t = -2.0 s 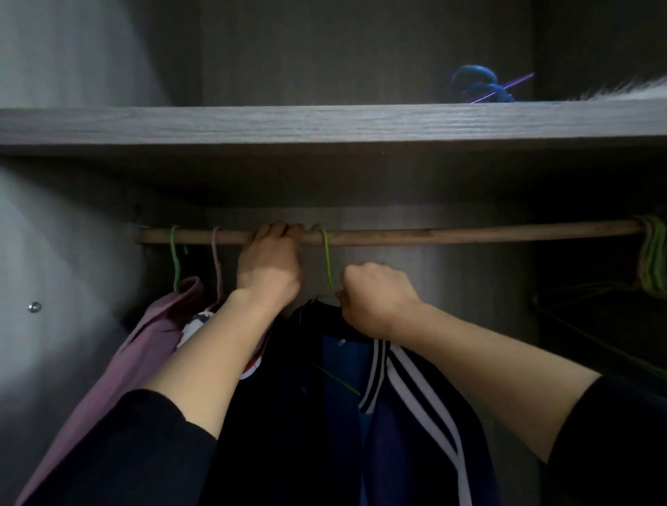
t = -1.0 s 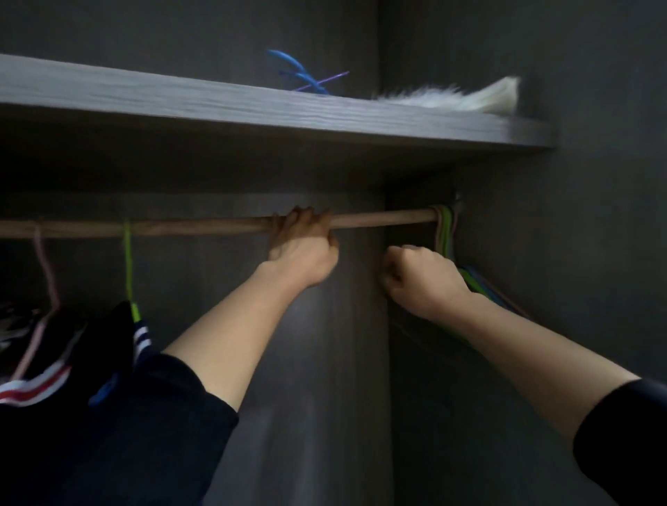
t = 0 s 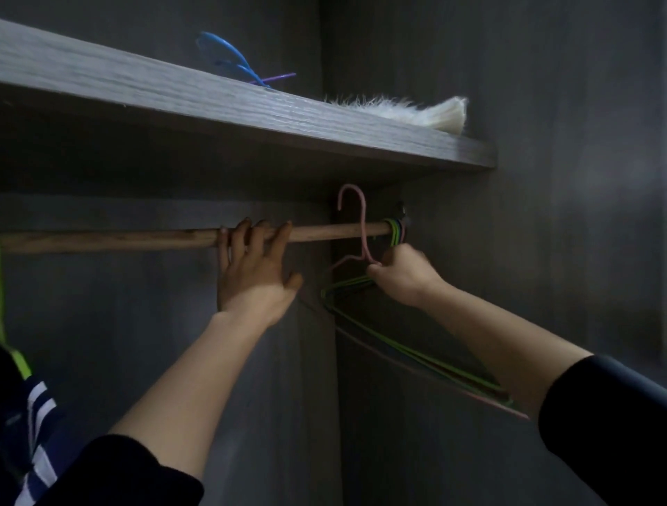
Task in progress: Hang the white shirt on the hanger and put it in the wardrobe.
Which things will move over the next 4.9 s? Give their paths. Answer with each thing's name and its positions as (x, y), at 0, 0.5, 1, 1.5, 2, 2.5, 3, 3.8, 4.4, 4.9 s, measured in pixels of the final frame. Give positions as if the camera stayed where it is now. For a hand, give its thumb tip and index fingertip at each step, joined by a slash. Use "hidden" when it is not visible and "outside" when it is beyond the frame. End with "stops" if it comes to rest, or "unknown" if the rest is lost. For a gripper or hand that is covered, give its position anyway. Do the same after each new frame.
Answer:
pink wire hanger: (380, 303) (433, 397) outside hidden hidden hidden hidden hidden hidden hidden
left hand: (298, 267)/(287, 215) (324, 291)/(301, 234) outside/(574, 439) unknown
right hand: (367, 265)/(375, 272) (384, 317)/(388, 341) outside unknown

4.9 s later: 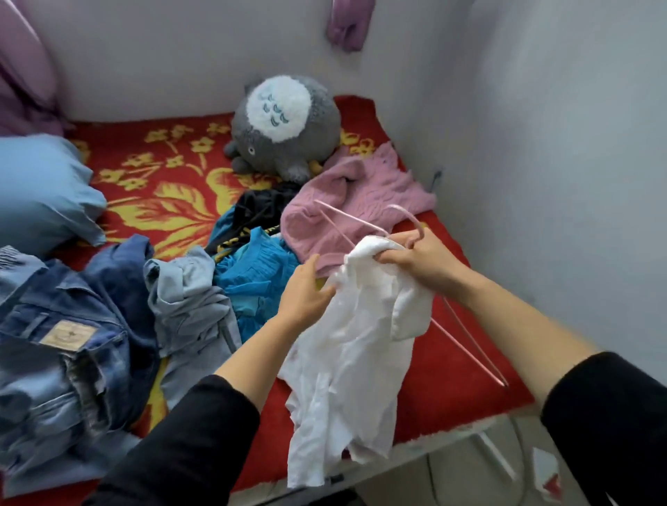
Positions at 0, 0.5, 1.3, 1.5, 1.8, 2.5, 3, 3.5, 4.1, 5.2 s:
pink wire hanger: (417, 271) (568, 108) (528, 94) (462, 129) (429, 181) (347, 232) (330, 250) (318, 243) (272, 202) outside
white shirt: (352, 355) (394, 286) (325, 221) (312, 242) (295, 294) (296, 297) (306, 301) (304, 295) (285, 269) (232, 211)
left hand: (335, 284)/(321, 254) (333, 165)/(315, 189) outside/(140, 0) (202, 24)/(198, 61) (230, 95)/(211, 132) (297, 171)/(284, 162) (243, 172)/(260, 176) (223, 173)/(257, 155) (164, 150)/(199, 129) outside
right hand: (376, 259)/(378, 263) (521, 85)/(496, 98) outside/(507, 31) (408, 75)/(413, 53) (438, 123)/(422, 122) (314, 175)/(318, 185) (332, 213)/(302, 203) (345, 184)/(353, 194) (365, 161)/(379, 179) outside

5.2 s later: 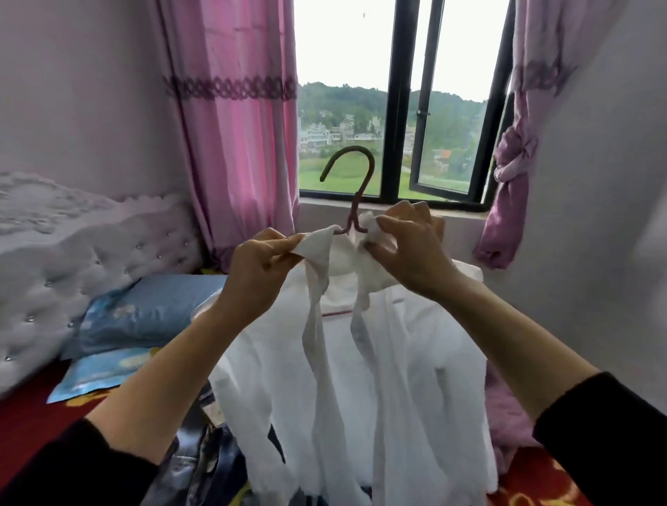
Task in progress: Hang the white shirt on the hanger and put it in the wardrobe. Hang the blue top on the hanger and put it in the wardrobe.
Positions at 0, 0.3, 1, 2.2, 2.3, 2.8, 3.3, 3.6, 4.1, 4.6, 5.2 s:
pink wire hanger: (349, 256) (305, 271) outside hidden hidden hidden hidden hidden hidden hidden hidden
white shirt: (354, 370) (311, 384) outside hidden hidden hidden hidden hidden hidden hidden hidden
left hand: (302, 250)/(303, 229) (193, 230)/(207, 207) unknown
right hand: (366, 238)/(365, 229) (327, 228)/(325, 236) outside unknown

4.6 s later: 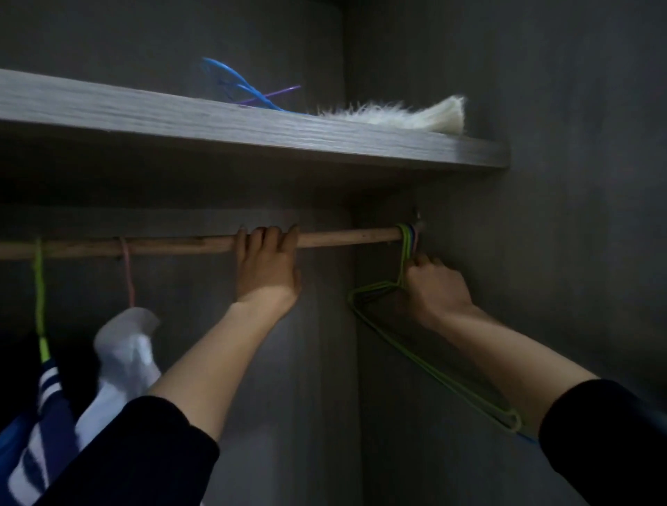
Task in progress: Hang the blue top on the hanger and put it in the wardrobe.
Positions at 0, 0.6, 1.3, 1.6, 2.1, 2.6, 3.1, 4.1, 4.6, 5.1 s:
green wire hanger: (404, 292) (385, 309) outside hidden hidden hidden hidden hidden hidden hidden
left hand: (292, 269)/(293, 227) (298, 264)/(292, 233) (436, 365)/(417, 310) outside unknown
right hand: (409, 289)/(407, 272) (369, 274)/(370, 277) (553, 430)/(546, 430) unknown

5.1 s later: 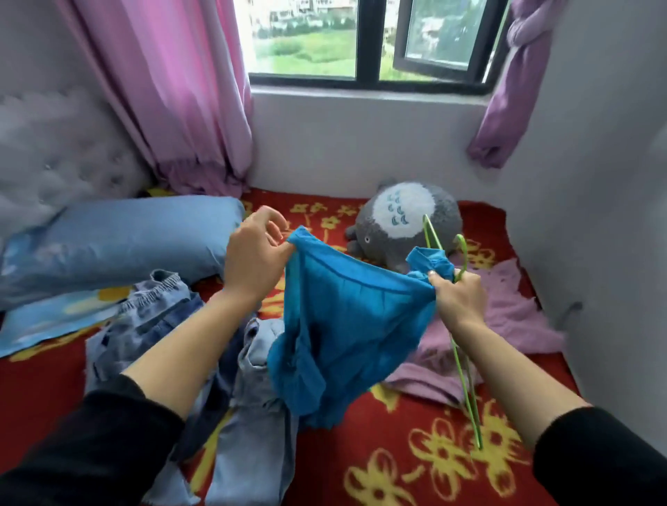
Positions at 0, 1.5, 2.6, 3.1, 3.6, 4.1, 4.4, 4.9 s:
green wire hanger: (456, 318) (399, 290) (320, 310) (331, 288) (222, 125) outside hidden hidden
blue sleeveless top: (344, 323) (371, 422) (345, 417) (356, 418) (295, 335) outside hidden hidden
left hand: (292, 239)/(288, 234) (362, 287)/(360, 281) (293, 314)/(291, 326) (296, 288)/(279, 328) (32, 140)/(55, 139) unknown
right hand: (430, 270)/(430, 279) (402, 238)/(408, 280) (428, 355)/(434, 355) (401, 281)/(401, 273) outside unknown

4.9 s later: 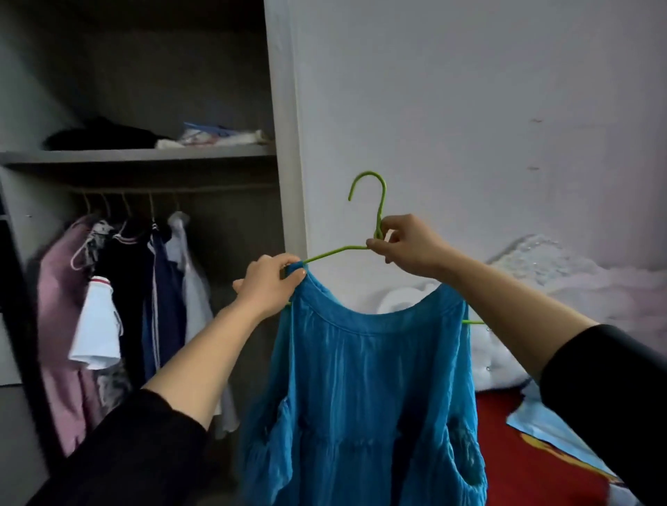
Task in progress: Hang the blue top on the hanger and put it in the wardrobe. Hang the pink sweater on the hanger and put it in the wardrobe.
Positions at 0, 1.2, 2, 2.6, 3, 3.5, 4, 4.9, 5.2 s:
green wire hanger: (377, 266) (258, 247) (237, 228) (232, 234) (232, 234) (232, 234) (232, 234) hidden hidden
blue sleeveless top: (370, 402) (228, 283) (209, 258) (211, 265) (211, 265) (211, 265) (211, 265) hidden hidden
green wire hanger: hidden (297, 221) (297, 221) (297, 221) (293, 223) (275, 232) (301, 268) outside hidden
left hand: (304, 265)/(306, 262) (198, 239)/(190, 218) (183, 211)/(173, 184) (235, 200)/(230, 177) (236, 203)/(232, 180) (240, 204)/(232, 181) (254, 223)/(251, 204) outside outside
right hand: (366, 239)/(379, 248) (219, 220)/(221, 218) (194, 211)/(198, 213) (270, 206)/(273, 197) (278, 205)/(279, 205) (253, 205)/(254, 211) (267, 234)/(276, 244) outside outside

